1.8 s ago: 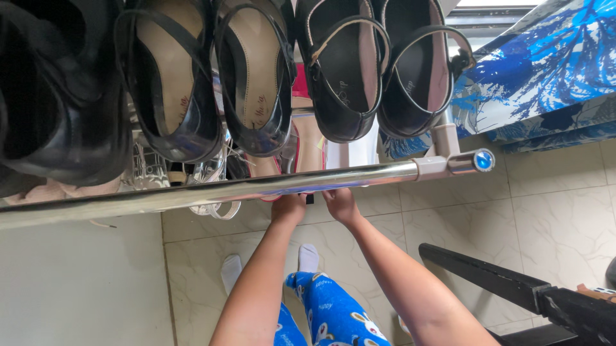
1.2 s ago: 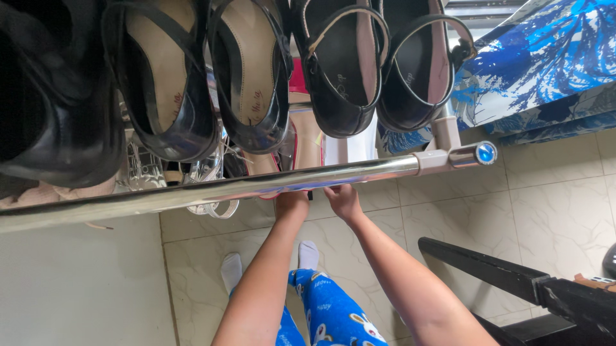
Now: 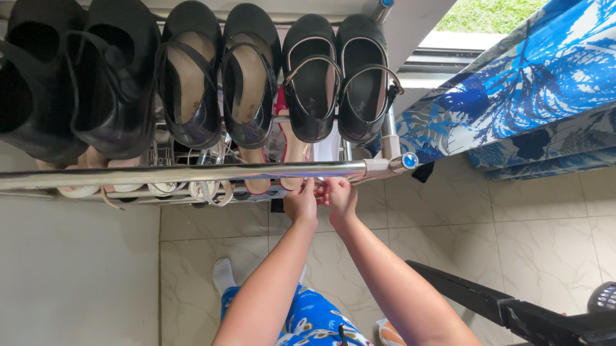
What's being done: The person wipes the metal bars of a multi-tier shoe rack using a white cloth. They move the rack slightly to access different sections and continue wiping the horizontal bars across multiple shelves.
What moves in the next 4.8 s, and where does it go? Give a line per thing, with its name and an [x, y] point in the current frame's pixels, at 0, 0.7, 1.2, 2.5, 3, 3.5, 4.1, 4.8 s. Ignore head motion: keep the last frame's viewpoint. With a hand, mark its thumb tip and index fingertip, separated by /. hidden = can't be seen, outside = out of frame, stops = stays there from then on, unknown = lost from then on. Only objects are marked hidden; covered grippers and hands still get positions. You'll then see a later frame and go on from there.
beige strappy heeled sandal: hidden hidden hidden [223, 189] [223, 189] [223, 189] [223, 189] [233, 198]
beige strappy heeled sandal: hidden hidden hidden [235, 192] [235, 192] [235, 192] [235, 192] [248, 199]
white slipper: [326, 152] [330, 152] [337, 143] stops
left hand: [310, 177]/[317, 186] [323, 174]/[316, 168] [324, 190]/[314, 184] [207, 281]/[210, 292] [182, 290]/[157, 268] [212, 227]/[210, 223] [237, 199]/[228, 192] [244, 200]/[241, 195]
right hand: [328, 176]/[325, 183] [332, 178]/[330, 174] [329, 197]/[337, 182] [240, 281]/[231, 263] [241, 285]/[245, 266] [256, 230]/[253, 223] [259, 204]/[260, 194] [253, 200]/[254, 188]

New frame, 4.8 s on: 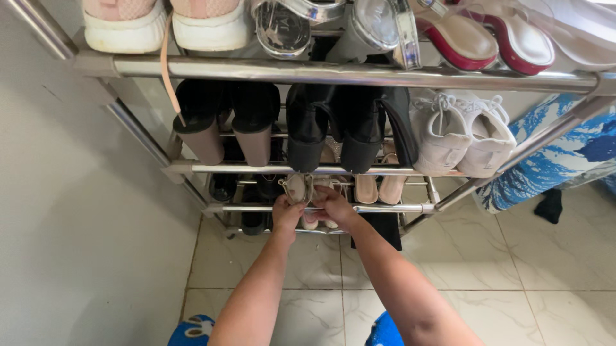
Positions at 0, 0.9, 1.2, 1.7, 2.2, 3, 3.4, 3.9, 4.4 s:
beige strappy heeled sandal: [322, 186] [324, 184] [317, 188] [326, 193] [333, 197] [332, 193] [322, 190] stops
nude open-back mule: [366, 186] [366, 186] [366, 186] [366, 186] [366, 186] [366, 186] [366, 186] [353, 188] [350, 189]
nude open-back mule: [392, 185] [392, 185] [392, 185] [392, 185] [392, 185] [392, 185] [378, 188] [378, 193] [396, 190]
left hand: [304, 203]/[298, 198] [304, 196]/[295, 182] [293, 188]/[289, 184] [294, 192]/[291, 186] [315, 201]/[304, 193] [319, 209]/[307, 201] [368, 225]/[362, 211] [371, 206]/[358, 183] [369, 205]/[347, 183]
right hand: [317, 203]/[316, 189] [316, 187]/[335, 174] [318, 189]/[333, 176] [339, 181]/[342, 182] [345, 190]/[346, 186] [344, 188]/[345, 182] [373, 195]/[397, 185] [366, 207]/[392, 186] [394, 196]/[405, 182]

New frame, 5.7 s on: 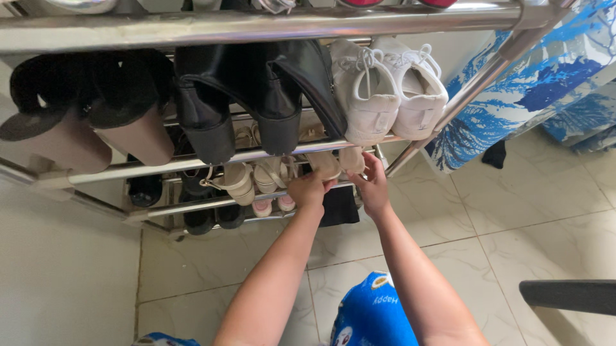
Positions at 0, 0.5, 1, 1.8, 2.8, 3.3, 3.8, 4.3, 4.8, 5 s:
nude open-back mule: [323, 164] [321, 165] [323, 162] [340, 150] stops
nude open-back mule: [352, 161] [352, 162] [355, 158] [371, 146] stops
silver strappy sandal: [85, 10] [85, 10] [85, 10] [85, 10] [85, 10] outside outside outside outside hidden
left hand: [322, 169]/[321, 174] [316, 170]/[318, 176] [337, 171]/[323, 175] [269, 117]/[237, 162] [120, 11]/[109, 34] [132, 14]/[128, 23] outside outside/[126, 5] [113, 16]/[113, 36] outside
right hand: [349, 173]/[361, 154] [351, 177]/[361, 159] [353, 175]/[380, 159] [333, 141]/[341, 129] outside outside outside outside outside outside

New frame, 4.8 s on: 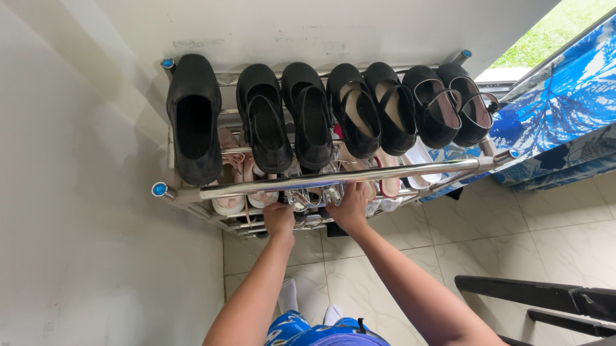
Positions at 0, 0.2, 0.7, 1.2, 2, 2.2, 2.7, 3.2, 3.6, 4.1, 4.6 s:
silver strappy sandal: [296, 194] [311, 189] stops
silver strappy sandal: [333, 191] [331, 184] [345, 187] stops
left hand: [292, 207]/[285, 205] [267, 207]/[246, 201] [246, 196]/[240, 183] [260, 206]/[254, 182] [374, 204]/[372, 188] [377, 203]/[371, 180] [378, 206]/[367, 180] [370, 235]/[366, 230] [370, 301]/[354, 275] outside outside
right hand: [327, 203]/[346, 174] [312, 203]/[319, 179] [273, 210]/[275, 198] [272, 207]/[274, 183] [409, 193]/[416, 169] [388, 195]/[404, 169] [389, 200]/[400, 171] [416, 216]/[416, 213] [445, 281]/[440, 284] outside outside

